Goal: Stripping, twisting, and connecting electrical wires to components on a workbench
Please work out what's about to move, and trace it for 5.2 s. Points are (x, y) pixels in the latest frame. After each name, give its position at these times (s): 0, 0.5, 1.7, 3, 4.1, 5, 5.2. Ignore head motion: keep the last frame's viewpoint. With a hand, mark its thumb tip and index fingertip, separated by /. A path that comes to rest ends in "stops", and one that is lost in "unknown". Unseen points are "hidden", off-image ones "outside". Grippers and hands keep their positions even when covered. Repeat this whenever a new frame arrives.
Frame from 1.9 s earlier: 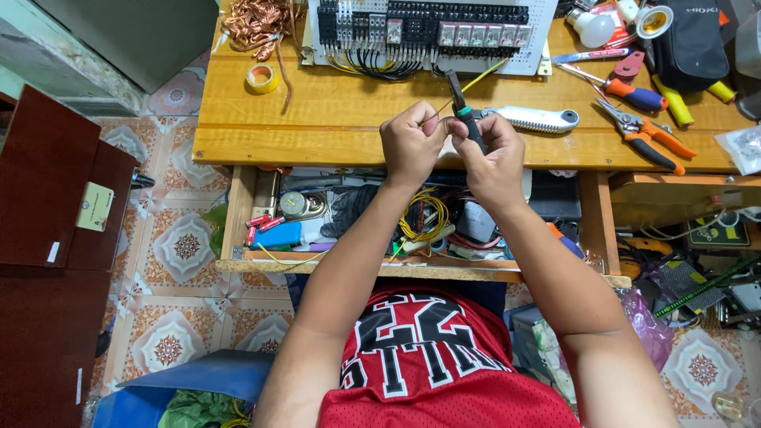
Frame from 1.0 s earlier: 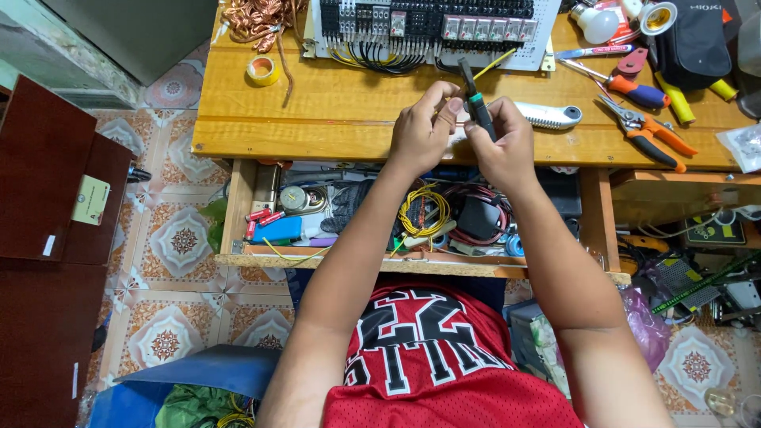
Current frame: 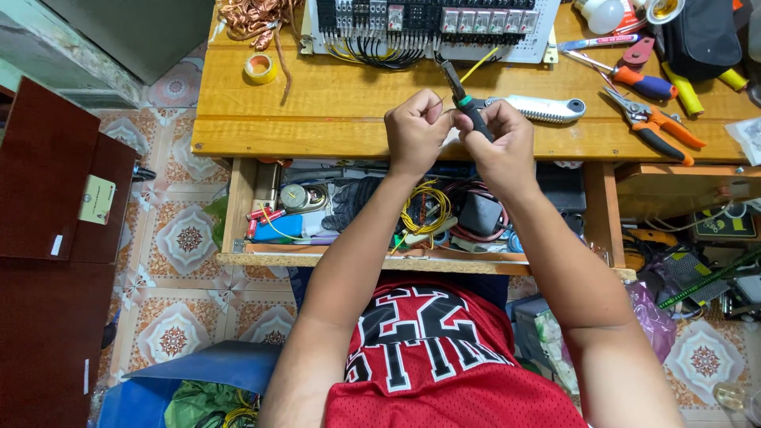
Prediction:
green and black pliers: (465, 102) (462, 102) (589, 79) (594, 88) stops
long yellow-green wire: (290, 237) (283, 249) (311, 189) (304, 152) (304, 152) (303, 152) (340, 100)
short yellow insulation piece: (479, 64) (479, 66) (407, 98) (408, 217) (410, 221) (411, 254) (348, 118)
left hand: (468, 108)/(429, 126) (457, 113)/(425, 130) (365, 121)/(364, 123) (383, 101)/(383, 99) (373, 92)/(370, 100) (376, 85)/(371, 100) (354, 79)/(351, 88)
right hand: (460, 122)/(472, 130) (456, 120)/(464, 131) (586, 89)/(615, 92) (390, 163)/(401, 184) (390, 187)/(402, 215) (414, 256)/(412, 255) (403, 136)/(387, 132)

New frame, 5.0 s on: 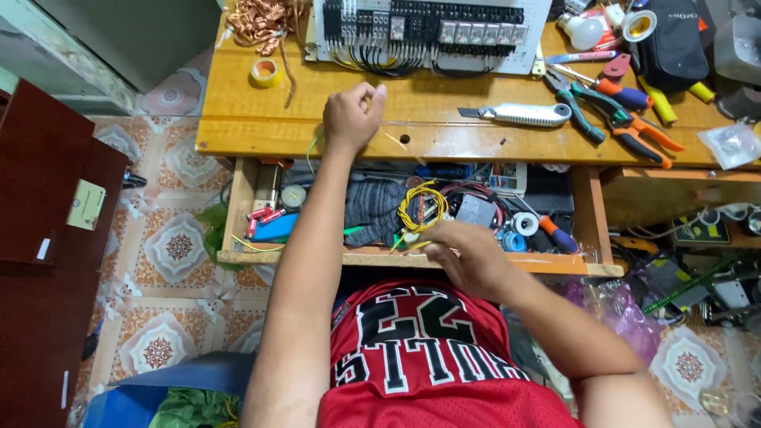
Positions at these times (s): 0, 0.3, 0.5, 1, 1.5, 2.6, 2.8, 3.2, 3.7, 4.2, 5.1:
long yellow-green wire: (310, 151) (350, 100) (211, 160) (51, 326) (176, 217) (402, 237) (401, 236) (391, 273) stops
short yellow insulation piece: (419, 246) (362, 113) outside hidden hidden hidden hidden hidden hidden hidden hidden
left hand: (382, 89)/(376, 103) (364, 81)/(361, 90) (187, 78)/(200, 89) outside (136, 171)/(140, 170) (487, 134)/(495, 136) (492, 136)/(500, 139) (490, 138)/(498, 142) (486, 141)/(487, 140) (489, 140)/(493, 134) (488, 141)/(508, 136)
right hand: (421, 248)/(419, 247) (414, 130)/(400, 126) outside (197, 40)/(185, 38) (204, 34)/(204, 47) (532, 130)/(538, 128) (536, 134)/(540, 130) (527, 155)/(527, 148) (510, 152)/(513, 150) (507, 121)/(516, 118) (503, 163)/(510, 162)

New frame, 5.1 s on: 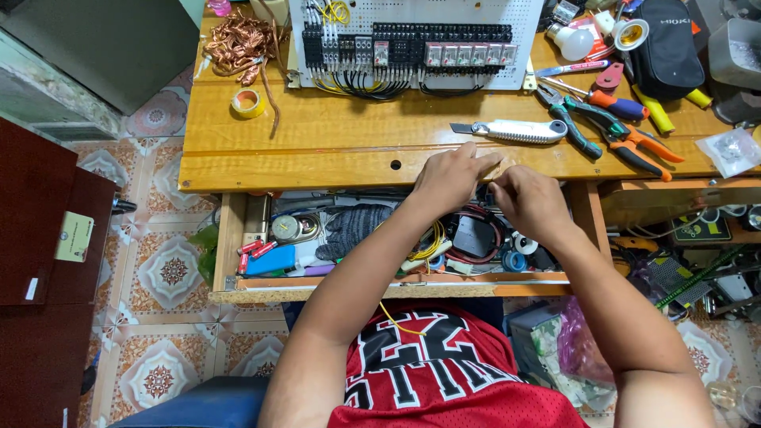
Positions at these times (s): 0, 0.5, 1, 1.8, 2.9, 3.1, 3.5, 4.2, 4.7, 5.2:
long yellow-green wire: (385, 309) (385, 311) (385, 313) (350, 191) (342, 198) (338, 197) (336, 197) (335, 194) (368, 164) (365, 168)
left hand: (478, 170)/(498, 163) (487, 169)/(494, 162) (492, 169)/(492, 158) (493, 145)/(492, 150) (491, 153)/(486, 158) (486, 169)/(485, 162) (493, 167)/(490, 164) (463, 163)/(461, 162) (346, 167)/(344, 162) (314, 174)/(307, 179)
right hand: (495, 189)/(502, 188) (486, 191)/(489, 191) (486, 189)/(489, 189) (511, 173)/(511, 174) (493, 150)/(480, 139) (495, 146)/(493, 138) (519, 166)/(519, 160) (520, 174)/(525, 172) (519, 173)/(519, 164) (435, 175)/(436, 160)

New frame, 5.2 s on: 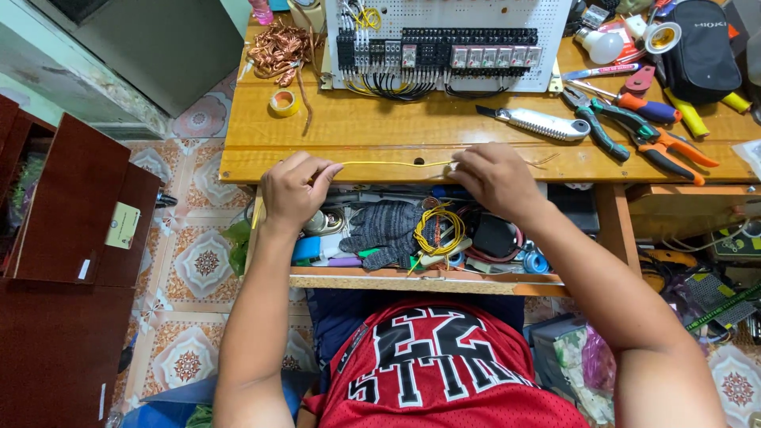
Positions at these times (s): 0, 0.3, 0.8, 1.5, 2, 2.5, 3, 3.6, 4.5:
long yellow-green wire: (386, 163) (384, 166) (374, 168) (363, 161) (365, 164) stops
left hand: (339, 166)/(332, 171) (338, 168)/(329, 174) (310, 168)/(299, 174) (254, 169)/(258, 164) (255, 159)/(256, 161) stops
right hand: (454, 172)/(455, 158) (441, 170)/(452, 170) (410, 171)/(422, 171) (396, 162)/(412, 167) (378, 169)/(383, 166) (329, 164)/(335, 165) (322, 163)/(325, 162) (354, 167)/(358, 164) (408, 170)/(412, 164)

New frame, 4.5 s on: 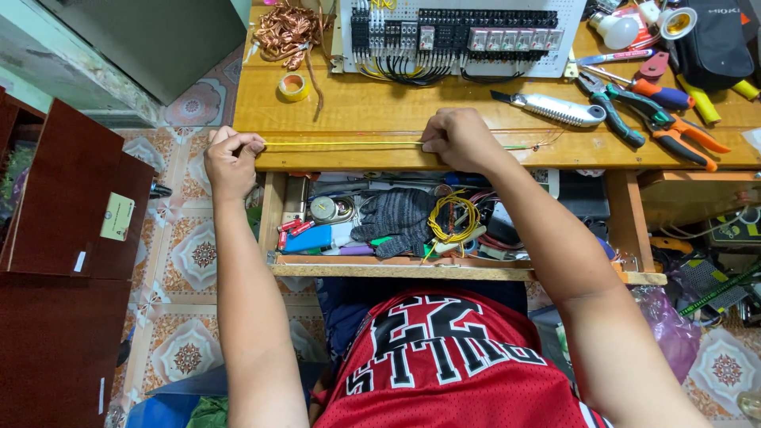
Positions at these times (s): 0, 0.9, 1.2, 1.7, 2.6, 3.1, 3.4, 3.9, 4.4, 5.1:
white utility knife: (553, 108) (553, 108) (553, 108) (553, 108) (553, 108) (553, 108) (554, 102) (517, 87) (440, 120) (466, 120)
left hand: (263, 137)/(263, 142) (262, 138)/(262, 142) (264, 138)/(263, 141) (263, 139)/(257, 142) (256, 136)/(254, 141) stops
right hand: (424, 150)/(429, 143) (417, 151)/(421, 144) (377, 158)/(381, 147) (299, 151)/(307, 148) (303, 148)/(303, 140) (514, 86)/(519, 78) (527, 115)/(531, 92) (520, 96)/(506, 71) (446, 98)/(432, 83) (462, 77)/(464, 84)

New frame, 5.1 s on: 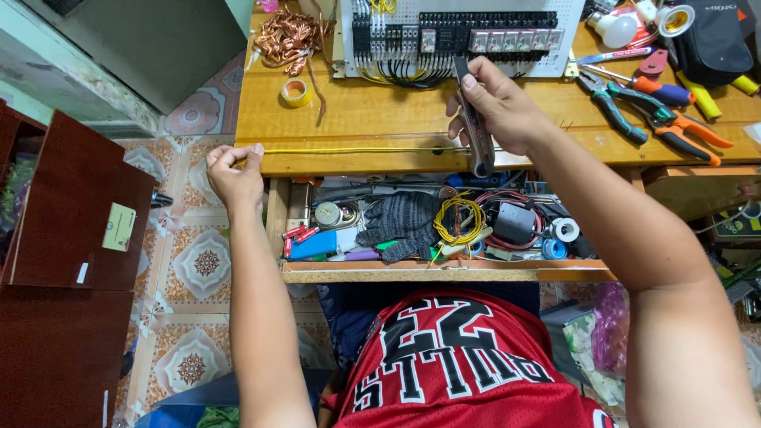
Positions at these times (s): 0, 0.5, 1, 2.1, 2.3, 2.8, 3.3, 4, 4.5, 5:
long yellow-green wire: (392, 150) (393, 150) (392, 152) (390, 151) (387, 149) (360, 149) (286, 149) (270, 150) stops
white utility knife: (474, 121) (472, 113) (476, 117) (457, 104) (413, 124) (323, 139) (285, 149) (242, 157) (244, 154) (256, 150)
right hand: (464, 79)/(466, 86) (466, 63)/(468, 66) (477, 55)/(479, 67) (470, 88)/(474, 64) (443, 98)/(437, 74) (334, 134)/(328, 118) (301, 146)/(287, 138) (285, 146)/(271, 138) (281, 146)/(264, 139) (277, 148)/(287, 151)

